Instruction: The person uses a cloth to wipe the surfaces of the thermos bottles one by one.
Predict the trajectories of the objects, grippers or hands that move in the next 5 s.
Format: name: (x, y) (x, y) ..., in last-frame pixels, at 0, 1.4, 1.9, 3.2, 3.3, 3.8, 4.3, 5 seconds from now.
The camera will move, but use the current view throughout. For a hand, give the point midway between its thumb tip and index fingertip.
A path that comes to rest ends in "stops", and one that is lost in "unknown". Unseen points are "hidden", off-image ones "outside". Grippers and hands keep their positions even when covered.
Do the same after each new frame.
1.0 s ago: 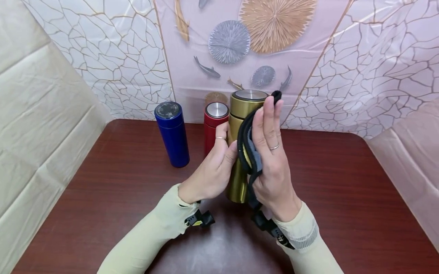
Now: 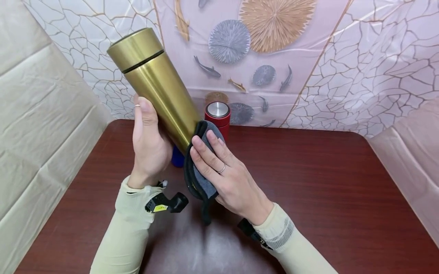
gold thermos bottle: (167, 100) (177, 102) (167, 100) (187, 109) (205, 123) (244, 152) (191, 110) (184, 105)
gray and yellow cloth: (203, 166) (207, 166) (209, 169) (209, 164) (214, 162) (260, 147) (210, 162) (209, 163)
left hand: (159, 89) (173, 89) (166, 93) (184, 93) (201, 102) (246, 134) (187, 98) (178, 91)
right hand: (201, 162) (205, 160) (204, 162) (210, 154) (216, 149) (259, 128) (212, 153) (209, 152)

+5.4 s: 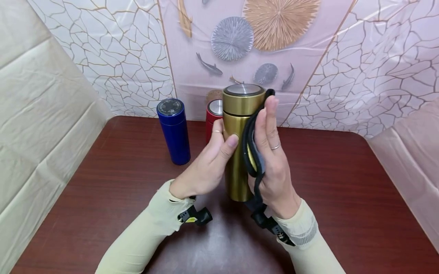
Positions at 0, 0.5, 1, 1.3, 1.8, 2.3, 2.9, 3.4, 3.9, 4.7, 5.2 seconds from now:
gold thermos bottle: (241, 145) (225, 131) (160, 95) (166, 97) (223, 130) (233, 140) (161, 95) (166, 96) (159, 100) (188, 107) (243, 152)
gray and yellow cloth: (254, 152) (236, 152) (202, 167) (204, 167) (233, 156) (244, 151) (204, 169) (213, 166) (202, 176) (210, 165) (258, 150)
left hand: (239, 123) (221, 113) (152, 88) (157, 88) (218, 110) (232, 121) (156, 88) (162, 89) (162, 88) (180, 90) (245, 131)
right hand: (253, 132) (237, 142) (201, 163) (203, 161) (233, 142) (244, 139) (203, 164) (210, 158) (199, 170) (211, 156) (257, 127)

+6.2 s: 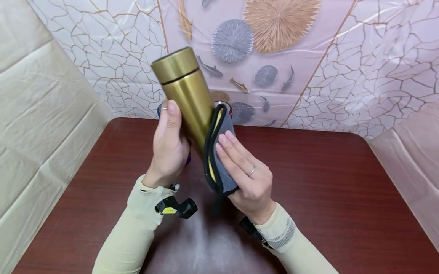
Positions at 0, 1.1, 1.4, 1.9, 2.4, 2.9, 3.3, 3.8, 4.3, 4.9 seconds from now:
gold thermos bottle: (193, 111) (239, 147) (240, 148) (179, 104) (170, 102) (236, 144) (238, 146) (182, 105) (168, 101) (240, 150)
gray and yellow cloth: (221, 155) (252, 153) (256, 152) (208, 159) (205, 162) (245, 155) (249, 152) (206, 164) (203, 167) (250, 153)
left hand: (184, 95) (237, 125) (239, 127) (171, 92) (159, 87) (233, 122) (237, 124) (175, 95) (158, 89) (242, 128)
right hand: (220, 154) (253, 133) (255, 135) (208, 161) (205, 161) (245, 135) (248, 135) (205, 167) (201, 167) (250, 136)

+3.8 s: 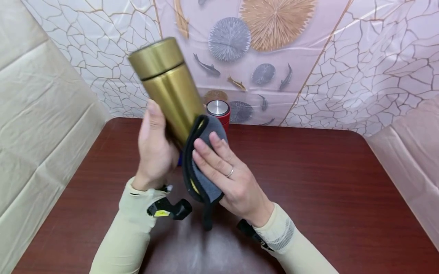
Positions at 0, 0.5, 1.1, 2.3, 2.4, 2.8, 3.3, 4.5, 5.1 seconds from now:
gold thermos bottle: (178, 104) (164, 100) (238, 149) (157, 98) (159, 99) (186, 117) (218, 138) (217, 145) (218, 144)
gray and yellow cloth: (204, 163) (200, 166) (247, 152) (195, 167) (197, 167) (233, 173) (269, 145) (267, 156) (265, 161)
left hand: (171, 94) (154, 88) (240, 126) (144, 86) (147, 86) (175, 91) (238, 133) (245, 139) (243, 138)
right hand: (202, 166) (199, 166) (247, 135) (196, 169) (197, 168) (243, 138) (289, 126) (264, 128) (271, 139)

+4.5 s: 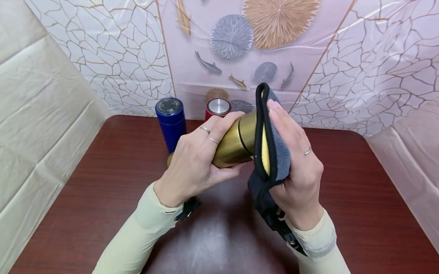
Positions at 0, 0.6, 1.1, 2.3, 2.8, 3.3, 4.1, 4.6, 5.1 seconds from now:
gray and yellow cloth: (270, 156) (268, 162) (269, 167) (271, 170) (271, 160) (271, 164) (271, 164) (271, 157) (273, 178)
right hand: (268, 128) (274, 139) (266, 135) (268, 134) (272, 139) (266, 133) (272, 140) (265, 134) (268, 138)

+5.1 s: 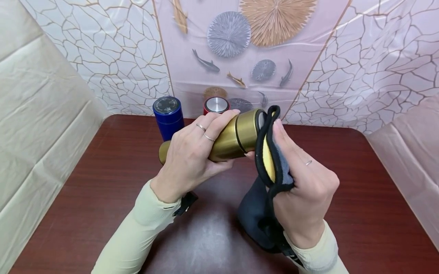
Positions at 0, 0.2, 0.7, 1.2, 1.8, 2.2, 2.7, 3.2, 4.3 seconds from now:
gold thermos bottle: (216, 140) (216, 139) (200, 123) (157, 117) (185, 122) (193, 129) (185, 126) (189, 127) (181, 125)
gray and yellow cloth: (270, 177) (270, 171) (273, 171) (248, 167) (270, 156) (264, 172) stops
left hand: (239, 132) (239, 131) (220, 118) (144, 95) (195, 112) (201, 113) (195, 114) stops
right hand: (265, 136) (265, 136) (283, 132) (250, 144) (270, 144) (262, 156) (260, 138) (262, 150) (259, 142)

